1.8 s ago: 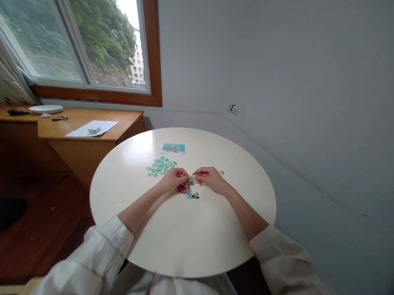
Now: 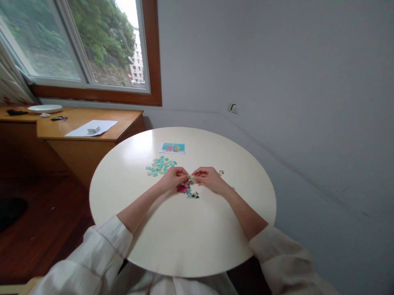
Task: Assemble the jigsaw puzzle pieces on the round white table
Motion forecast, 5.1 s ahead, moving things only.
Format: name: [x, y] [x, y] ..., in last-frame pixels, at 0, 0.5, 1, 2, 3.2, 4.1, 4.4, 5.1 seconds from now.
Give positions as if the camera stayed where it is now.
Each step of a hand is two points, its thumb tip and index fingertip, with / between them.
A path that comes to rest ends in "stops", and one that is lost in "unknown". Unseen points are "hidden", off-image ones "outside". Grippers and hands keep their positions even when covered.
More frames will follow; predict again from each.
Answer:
yellow-green puzzle piece section: [191, 177] [191, 177] [191, 177] [191, 176] [192, 175] [203, 168] [205, 171] [205, 171]
left hand: [192, 177]/[188, 179] [191, 177]/[189, 177] [191, 178]/[189, 175] [190, 178]/[189, 174] [191, 177]/[189, 169] stops
right hand: [192, 178]/[192, 176] [192, 179]/[192, 177] [192, 179]/[189, 176] [191, 179]/[189, 175] [190, 180]/[189, 175] [200, 169]/[201, 166] [202, 171]/[203, 169] [202, 172]/[203, 170]

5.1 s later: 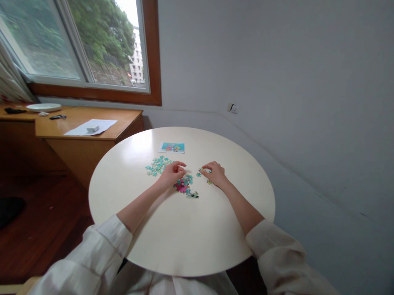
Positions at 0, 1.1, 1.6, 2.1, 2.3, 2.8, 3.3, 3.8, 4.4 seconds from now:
left hand: [186, 173]/[186, 167] [184, 170]/[185, 167] [182, 170]/[184, 166] stops
right hand: [201, 171]/[202, 169] [202, 170]/[198, 171] [199, 176]/[198, 174] [198, 176]/[197, 174] [198, 176]/[197, 174] [199, 172]/[198, 172] [199, 172]/[197, 172] [197, 175]/[195, 175] [196, 179]/[195, 176]

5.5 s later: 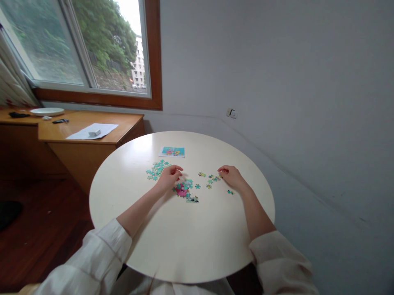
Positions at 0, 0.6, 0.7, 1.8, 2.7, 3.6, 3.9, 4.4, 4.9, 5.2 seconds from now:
yellow patterned puzzle piece: [220, 176] [219, 177] [219, 176] [220, 176] [191, 178] [189, 180] [188, 181] [187, 186] [186, 187] [185, 190]
left hand: [181, 173]/[183, 171] [179, 171]/[182, 170] [179, 171]/[182, 170] [180, 172]/[183, 170] [188, 178]/[187, 174] [187, 182]/[188, 180] [185, 182]/[188, 181] [182, 186]/[187, 186] [183, 191]/[184, 190] [184, 194]/[184, 193]
right hand: [220, 173]/[217, 172] [218, 179]/[217, 177] [218, 179]/[217, 177] [217, 180]/[218, 177] [191, 180]/[193, 178] [189, 182]/[190, 180] [189, 181]/[191, 179] [191, 179]/[192, 178] [193, 176]/[194, 175] [193, 174]/[195, 174]

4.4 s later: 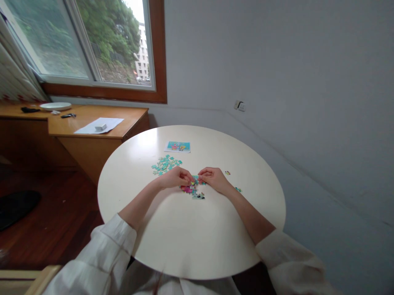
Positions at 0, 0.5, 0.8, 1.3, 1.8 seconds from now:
left hand: [189, 185]/[193, 185] [190, 190]/[191, 188] [191, 193]/[190, 192] stops

